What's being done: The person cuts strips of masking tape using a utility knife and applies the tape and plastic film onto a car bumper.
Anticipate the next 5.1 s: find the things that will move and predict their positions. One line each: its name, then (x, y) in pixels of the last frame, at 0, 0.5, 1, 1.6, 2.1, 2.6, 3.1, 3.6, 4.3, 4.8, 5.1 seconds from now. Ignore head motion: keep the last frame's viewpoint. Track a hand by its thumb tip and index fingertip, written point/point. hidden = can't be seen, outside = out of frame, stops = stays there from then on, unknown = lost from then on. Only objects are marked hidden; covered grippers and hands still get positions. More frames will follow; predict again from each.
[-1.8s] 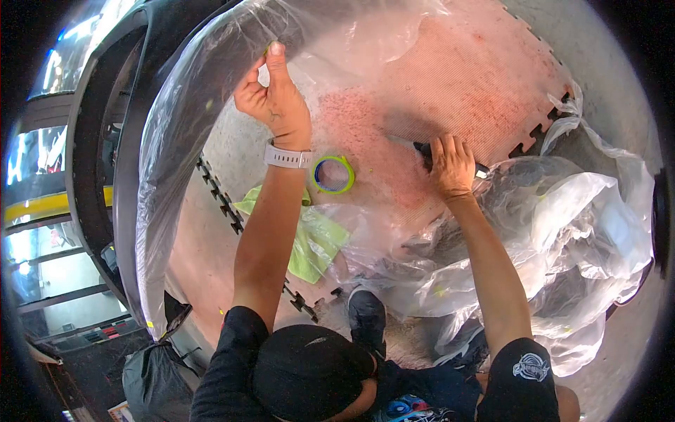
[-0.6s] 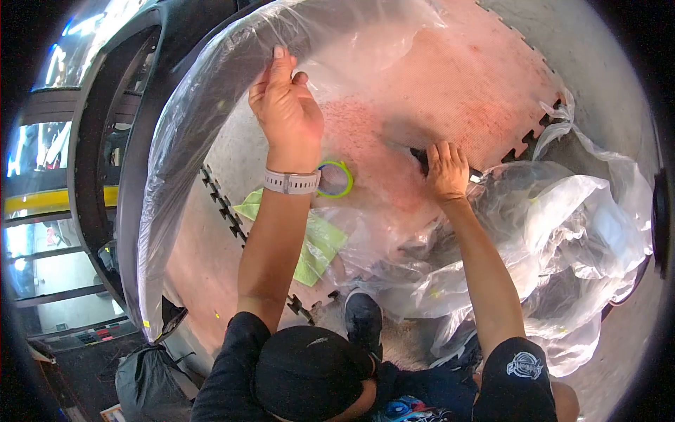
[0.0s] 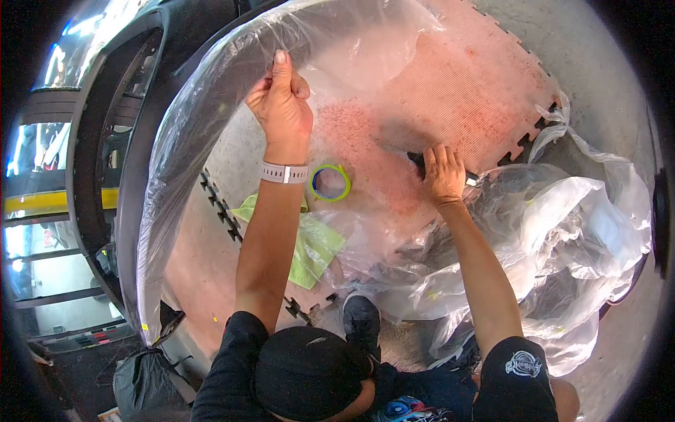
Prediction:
roll of yellow-green masking tape: (330, 183) (330, 183) (330, 183) (348, 168) (498, 50) (547, 82) (533, 37) outside (509, 85) (626, 108) hidden
black utility knife: (440, 167) (440, 167) (435, 166) (455, 157) (590, 188) hidden hidden outside outside hidden hidden
clear plastic masking film: (200, 111) (206, 84) stops
left hand: (287, 55)/(288, 75) (277, 77)/(268, 84) (338, 137)/(315, 123) (349, 186)/(345, 181) (516, 93)/(507, 58) (588, 145)/(586, 112) (542, 9)/outside outside outside unknown
right hand: (425, 163)/(428, 153) (426, 160)/(430, 153) (420, 164)/(430, 153) (461, 167)/(459, 155) (575, 155)/(577, 154) unknown

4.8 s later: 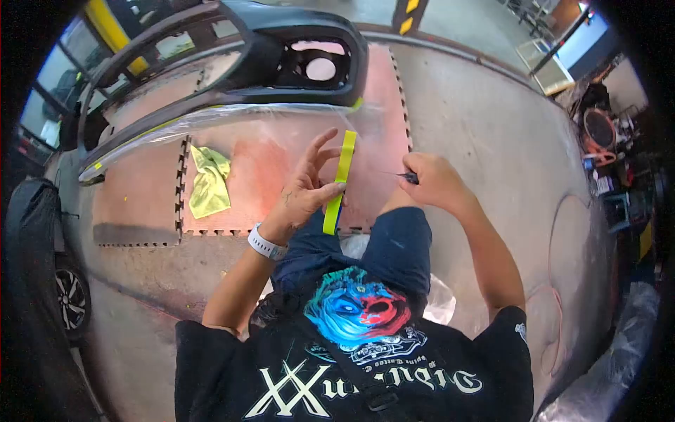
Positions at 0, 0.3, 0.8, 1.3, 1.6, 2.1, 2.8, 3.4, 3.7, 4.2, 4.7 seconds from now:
roll of yellow-green masking tape: (332, 213) (347, 224) (341, 173) (340, 186) (334, 194) stops
black utility knife: (409, 177) (391, 179) (392, 180) (399, 174) stops
clear plastic masking film: (221, 118) (221, 118) (221, 118) (221, 118) (221, 118) (221, 118) (303, 147) (268, 179) (268, 190) (259, 201) (260, 217)
strip of yellow-green tape: (346, 154) (366, 160) (351, 150) (361, 153) (376, 145) (399, 139) (383, 125) hidden hidden hidden hidden
left hand: (347, 188)/(335, 133) (361, 201)/(347, 132) (344, 172)/(348, 140) (368, 167)/(355, 137) (385, 147)/(376, 121) (368, 106)/(361, 99) (370, 105)/(363, 97) (375, 104)/(367, 96) stops
right hand: (398, 177)/(413, 171) (388, 179)/(400, 173) (385, 178)/(388, 171) (362, 159)/(366, 154) (380, 142)/(380, 144) (399, 140)/(402, 140) (379, 121)/(382, 124) (346, 118)/(340, 119) (353, 109)/(342, 107) (341, 105)/(330, 103) (327, 105)/(317, 106)

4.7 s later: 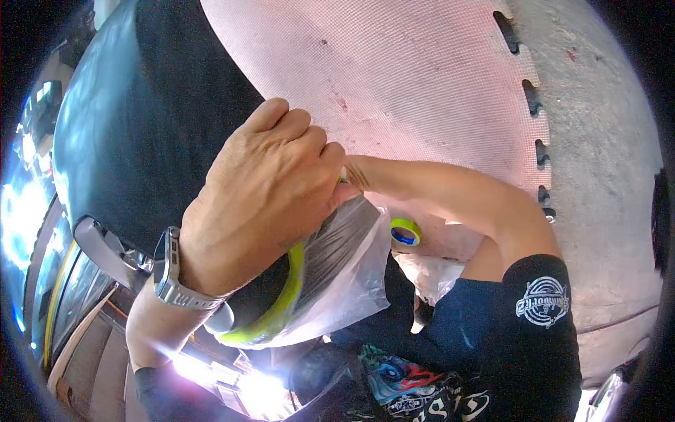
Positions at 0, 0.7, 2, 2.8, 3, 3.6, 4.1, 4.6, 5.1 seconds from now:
roll of yellow-green masking tape: (404, 233) (404, 233) (404, 233) (410, 287) (389, 373) (396, 389) (399, 377) (389, 370) (419, 272)
black utility knife: (508, 220) (508, 220) (505, 252) (428, 400) (422, 409) (399, 408) (428, 397) (453, 359) (489, 247)
clear plastic masking film: (340, 269) (344, 255) (264, 236) stops
strip of yellow-green tape: hidden hidden hidden hidden hidden hidden (388, 392) (362, 385) (405, 276)
left hand: (345, 193)/(315, 170) (340, 184)/(319, 161) (404, 310)/(394, 301) (407, 304)/(406, 296) (390, 381)/(390, 378) (390, 396)/(385, 397) (393, 390)/(388, 390) (378, 389)/(345, 376) (416, 280)/(387, 276)
right hand: (271, 189)/(263, 195) (309, 141)/(303, 142) (511, 267)/(513, 252) (420, 392)/(423, 391) (407, 398)/(415, 392) (391, 403)/(396, 406) (415, 398)/(424, 399) (450, 367)/(450, 369) (451, 265)/(454, 255)

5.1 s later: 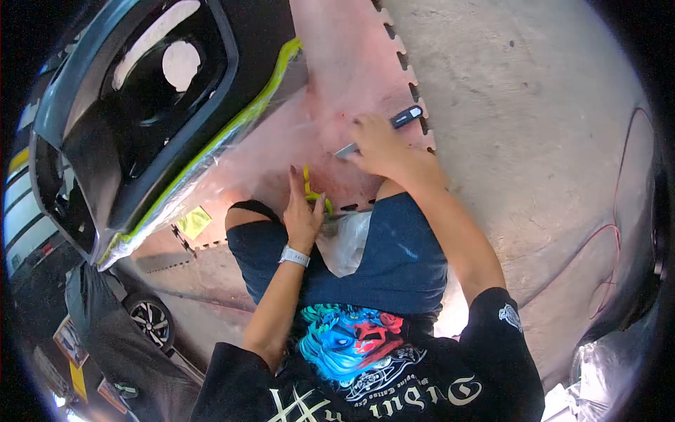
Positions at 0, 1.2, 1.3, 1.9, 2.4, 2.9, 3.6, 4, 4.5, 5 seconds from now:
roll of yellow-green masking tape: (321, 205) (298, 217) (298, 217) (298, 217) (298, 217) (298, 217) (298, 217) (298, 217) hidden hidden
black utility knife: (382, 130) (338, 164) stops
clear plastic masking film: (216, 164) (159, 191) (154, 195) (152, 204) (144, 209) (142, 210) (142, 210) (139, 205) (133, 204) (130, 200)
strip of yellow-green tape: (307, 179) (251, 244) (244, 249) (239, 257) (208, 248) (181, 218) (178, 213) (171, 197) (169, 193) (168, 192)
left hand: (319, 198)/(290, 167) (173, 195)/(173, 194) (167, 199)/(166, 197) (182, 209)/(179, 206) (160, 208)/(161, 205) (162, 210)/(171, 201) (188, 221)/(175, 198) (171, 202)/(169, 180) (170, 189)/(172, 183) (170, 183)/(172, 177)
right hand: (351, 149)/(352, 128) (253, 246)/(252, 245) (246, 251)/(242, 249) (242, 261)/(236, 259) (214, 254)/(205, 253) (204, 239)/(186, 219) (189, 218)/(176, 212) (188, 212)/(172, 200) (185, 212)/(169, 196) (192, 220)/(167, 201)

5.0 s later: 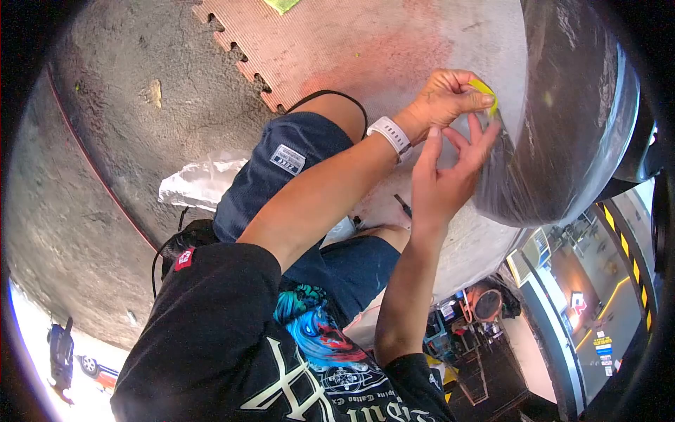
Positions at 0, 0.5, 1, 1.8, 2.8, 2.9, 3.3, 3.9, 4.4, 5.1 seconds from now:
roll of yellow-green masking tape: hidden hidden hidden hidden (354, 185) (351, 177) (382, 181) (422, 276) (384, 287) (352, 278)
black utility knife: (406, 209) (406, 209) (406, 209) (406, 209) (414, 217) (411, 211) (418, 207) (440, 293) (437, 299) (396, 266)
clear plastic masking film: (564, 116) (569, 115) (566, 117) (546, 141) (473, 43) stops
strip of yellow-green tape: (486, 92) (487, 87) (501, 90) (494, 112) hidden hidden hidden hidden hidden hidden
strip of yellow-green tape: hidden hidden hidden hidden hidden hidden hidden hidden (411, 318) (413, 297)
left hand: (492, 104)/(491, 101) (490, 103)/(491, 97) (485, 94)/(466, 72) (500, 124)/(497, 126) (364, 219)/(364, 203) (357, 211)/(358, 197) (389, 216)/(390, 207) (410, 308)/(419, 306) (389, 322)/(398, 322) (383, 311)/(418, 290)
right hand: (429, 128)/(489, 114) (438, 123)/(479, 103) (445, 125)/(492, 110) (431, 202)/(457, 187) (415, 233)/(420, 226) (420, 225)/(422, 219) (423, 223)/(427, 218) (439, 315)/(447, 309) (425, 314)/(424, 316) (392, 285)/(399, 280)

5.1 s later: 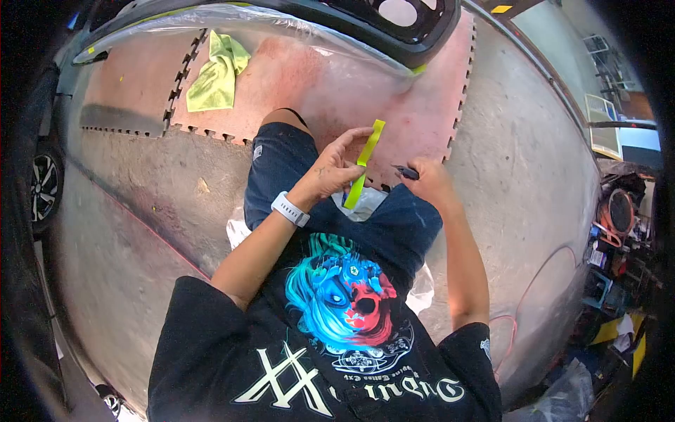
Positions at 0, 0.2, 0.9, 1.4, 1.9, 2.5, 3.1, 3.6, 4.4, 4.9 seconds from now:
roll of yellow-green masking tape: (354, 191) (353, 184) (345, 156) (341, 142) stops
black utility knife: (407, 172) (405, 161) (407, 166) (407, 166) (407, 166) (407, 166) (407, 166) (407, 166) (396, 162) (400, 160)
strip of yellow-green tape: (372, 140) (366, 119) (363, 103) (369, 93) hidden hidden hidden hidden hidden hidden
left hand: (364, 173)/(373, 134) (361, 157)/(361, 115) (366, 112)/(345, 84) (368, 91)/(365, 91) (355, 85)/(348, 80) (341, 68)/(337, 64) (341, 64)/(339, 60) (341, 67)/(342, 62) (354, 155)/(354, 141) (354, 155)/(351, 149)
right hand: (398, 176)/(410, 173) (401, 163)/(413, 164) (386, 133)/(398, 124) (384, 122)/(389, 122) (389, 134)/(393, 133) (380, 133)/(384, 127) (376, 131)/(382, 122) (374, 125)/(376, 123) (413, 159)/(412, 159) (412, 154)/(410, 154)

